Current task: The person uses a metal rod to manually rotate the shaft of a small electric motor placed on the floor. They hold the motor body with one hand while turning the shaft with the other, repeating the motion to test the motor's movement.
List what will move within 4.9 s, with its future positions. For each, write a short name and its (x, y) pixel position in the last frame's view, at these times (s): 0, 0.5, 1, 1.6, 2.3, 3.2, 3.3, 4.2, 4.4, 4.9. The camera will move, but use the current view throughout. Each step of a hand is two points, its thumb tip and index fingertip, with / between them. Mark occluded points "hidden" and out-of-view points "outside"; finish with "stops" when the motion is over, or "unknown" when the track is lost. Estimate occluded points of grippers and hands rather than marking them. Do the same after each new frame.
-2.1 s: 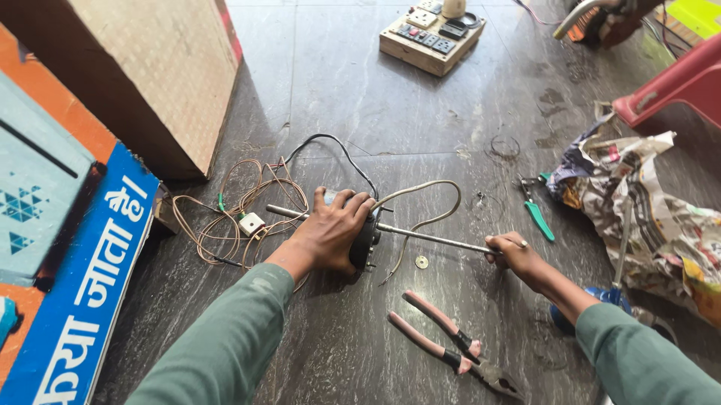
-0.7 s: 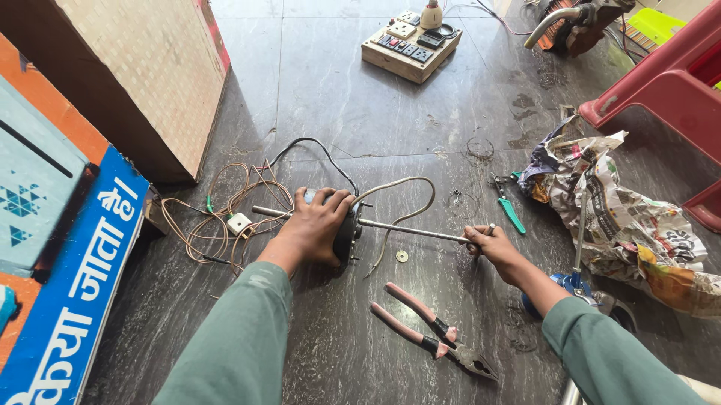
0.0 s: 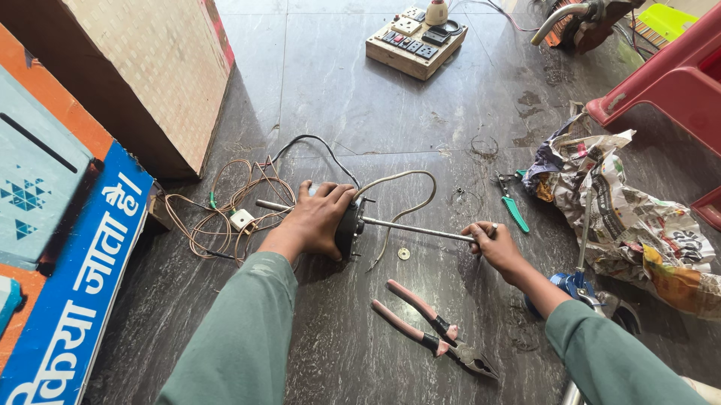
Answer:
small electric motor with wires: (333, 219) (328, 226) (320, 228) (323, 229) (316, 224) (321, 213) stops
metal T-handle socket wrench rod: (424, 231) (418, 247) (416, 252) (412, 252) (430, 269) (413, 256) (413, 251) stops
left hand: (335, 263)/(353, 190) (326, 271)/(350, 200) (350, 241)/(326, 185) (345, 244)/(328, 198) (343, 237)/(318, 193) (347, 239)/(340, 188) (348, 235)/(340, 185) (353, 236)/(341, 182) (351, 237)/(341, 184) (347, 237)/(339, 187)
right hand: (469, 227)/(460, 235) (463, 265)/(459, 261) (455, 275)/(457, 274) (456, 270)/(460, 276) (476, 293)/(485, 289) (461, 282)/(470, 280) (460, 276)/(469, 275) stops

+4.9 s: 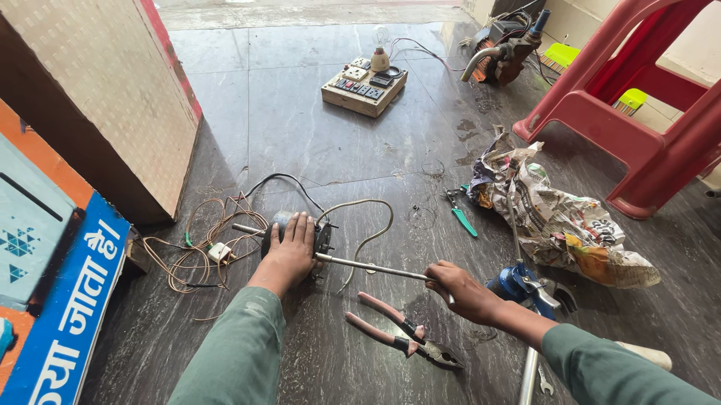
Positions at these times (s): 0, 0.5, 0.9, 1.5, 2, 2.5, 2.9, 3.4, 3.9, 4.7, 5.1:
small electric motor with wires: (295, 241) (294, 242) (294, 243) (291, 247) (288, 250) (287, 247) (288, 243) (292, 242) (293, 241) (291, 248) (291, 257)
left hand: (320, 263)/(308, 218) (319, 262)/(308, 219) (312, 279)/(308, 221) (310, 282)/(302, 221) (311, 283)/(297, 223) (315, 275)/(298, 220) (315, 270)/(298, 218) (314, 263)/(307, 218) (318, 263)/(308, 218) (322, 269)/(301, 223) (323, 283)/(303, 231)
right hand: (427, 284)/(430, 280) (419, 277)/(425, 293) (417, 272)/(425, 289) (415, 280)/(420, 297) (417, 267)/(422, 277) (441, 269)/(442, 258) (436, 264)/(431, 254) (419, 280)/(426, 247) (418, 280)/(433, 262) (432, 254)/(444, 265) (434, 268)/(436, 287)

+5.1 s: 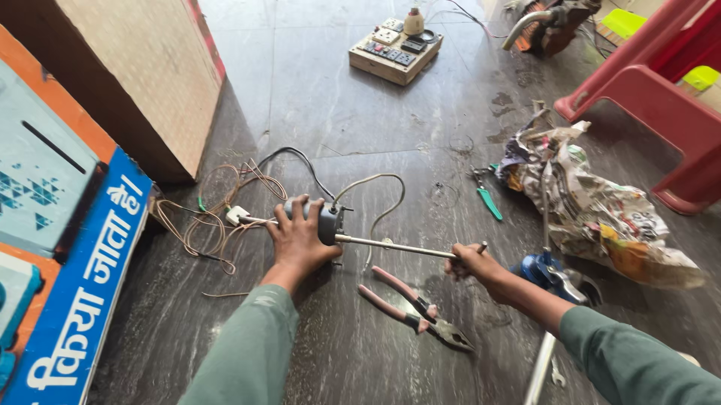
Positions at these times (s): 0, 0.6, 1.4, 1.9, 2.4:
small electric motor with wires: (308, 225) (317, 220) (319, 217) stops
metal T-handle socket wrench rod: (402, 247) (413, 241) (413, 265) (404, 259) (405, 260)
left hand: (338, 254)/(321, 201) (352, 242)/(289, 199) (349, 227)/(287, 190) (354, 223)/(288, 185) (348, 228)/(288, 184)
right hand: (452, 248)/(452, 267) (464, 258)/(454, 258) (461, 279)/(450, 278) (453, 276)/(442, 265) (450, 261)/(441, 269)

